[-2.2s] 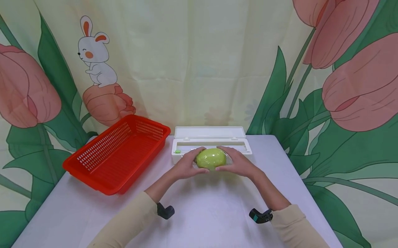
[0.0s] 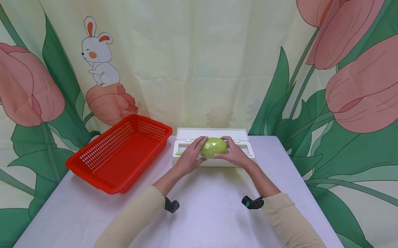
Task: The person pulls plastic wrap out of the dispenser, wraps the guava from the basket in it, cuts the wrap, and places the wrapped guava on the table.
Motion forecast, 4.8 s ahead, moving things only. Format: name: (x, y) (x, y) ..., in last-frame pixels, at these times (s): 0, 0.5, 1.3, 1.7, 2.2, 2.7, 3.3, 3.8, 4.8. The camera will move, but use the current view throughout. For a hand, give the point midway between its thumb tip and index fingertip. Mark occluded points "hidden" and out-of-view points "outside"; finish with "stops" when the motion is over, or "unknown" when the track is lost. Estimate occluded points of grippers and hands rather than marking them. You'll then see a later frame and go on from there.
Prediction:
green guava in clear plastic wrap: (214, 148) (213, 148) (211, 143) (211, 141) (211, 137) (211, 134) (211, 133) (211, 132) (212, 129)
left hand: (209, 150) (209, 149) (206, 144) (205, 140) (205, 138) (205, 135) (205, 134) (205, 133) (205, 130)
right hand: (219, 147) (218, 149) (221, 143) (221, 140) (221, 136) (222, 134) (222, 132) (223, 131) (223, 128)

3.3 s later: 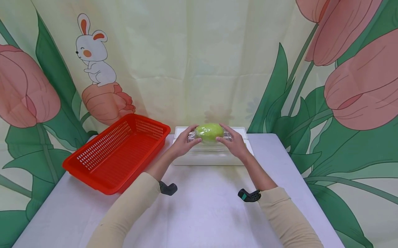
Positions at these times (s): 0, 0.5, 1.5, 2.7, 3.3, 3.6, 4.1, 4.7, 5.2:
green guava in clear plastic wrap: (209, 132) (209, 131) (210, 128) (210, 124) (211, 126) (210, 128) (210, 132) (210, 135) (210, 136)
left hand: (203, 133) (203, 132) (203, 129) (203, 123) (203, 125) (203, 126) (204, 128) (206, 135) (206, 136)
right hand: (220, 131) (221, 130) (221, 127) (223, 121) (223, 120) (219, 127) (219, 130) stops

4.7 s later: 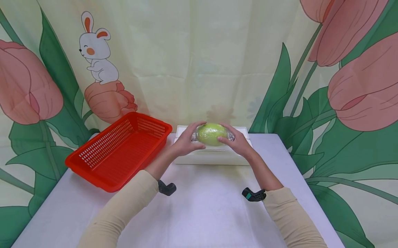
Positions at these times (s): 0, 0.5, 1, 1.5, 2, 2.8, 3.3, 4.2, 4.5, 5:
left hand: (208, 135) (208, 135) (208, 136) (206, 140) (206, 142) (204, 142) (203, 140) (204, 137) stops
right hand: (221, 131) (220, 132) (218, 139) (217, 141) (218, 139) (219, 142) (219, 141) (219, 137) stops

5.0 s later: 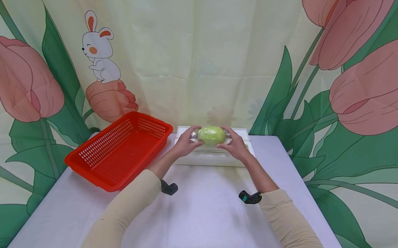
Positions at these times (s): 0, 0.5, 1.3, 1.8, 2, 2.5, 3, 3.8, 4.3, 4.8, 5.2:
green guava in clear plastic wrap: (211, 135) (211, 134) (212, 131) (213, 129) (213, 129) (213, 126) (214, 124) (215, 122) (216, 121) (216, 122) (216, 130)
left hand: (204, 136) (204, 134) (205, 132) (205, 130) (205, 129) (206, 127) (206, 125) (207, 123) (207, 122) (207, 122) (206, 129)
right hand: (220, 137) (221, 135) (222, 132) (222, 130) (223, 129) (224, 128) (225, 126) (226, 123) (227, 122) (227, 121) (223, 130)

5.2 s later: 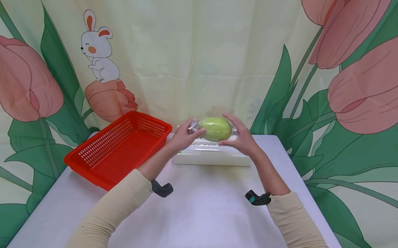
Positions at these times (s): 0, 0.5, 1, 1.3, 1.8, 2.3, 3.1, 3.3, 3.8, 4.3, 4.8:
green guava in clear plastic wrap: (215, 129) (212, 134) (212, 135) (211, 136) (210, 138) (210, 140) stops
left hand: (205, 128) (203, 131) (202, 132) (202, 128) (207, 139) (206, 142) (206, 140) (206, 139) (205, 137) (204, 139) (204, 141)
right hand: (222, 129) (220, 136) (220, 136) (220, 136) (220, 136) (220, 136) (218, 136) (216, 141) stops

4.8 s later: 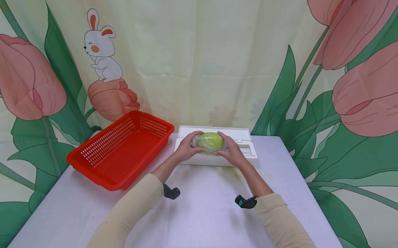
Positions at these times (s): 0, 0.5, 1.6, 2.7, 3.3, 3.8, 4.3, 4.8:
green guava in clear plastic wrap: (210, 142) (210, 142) (210, 139) (211, 138) (211, 137) stops

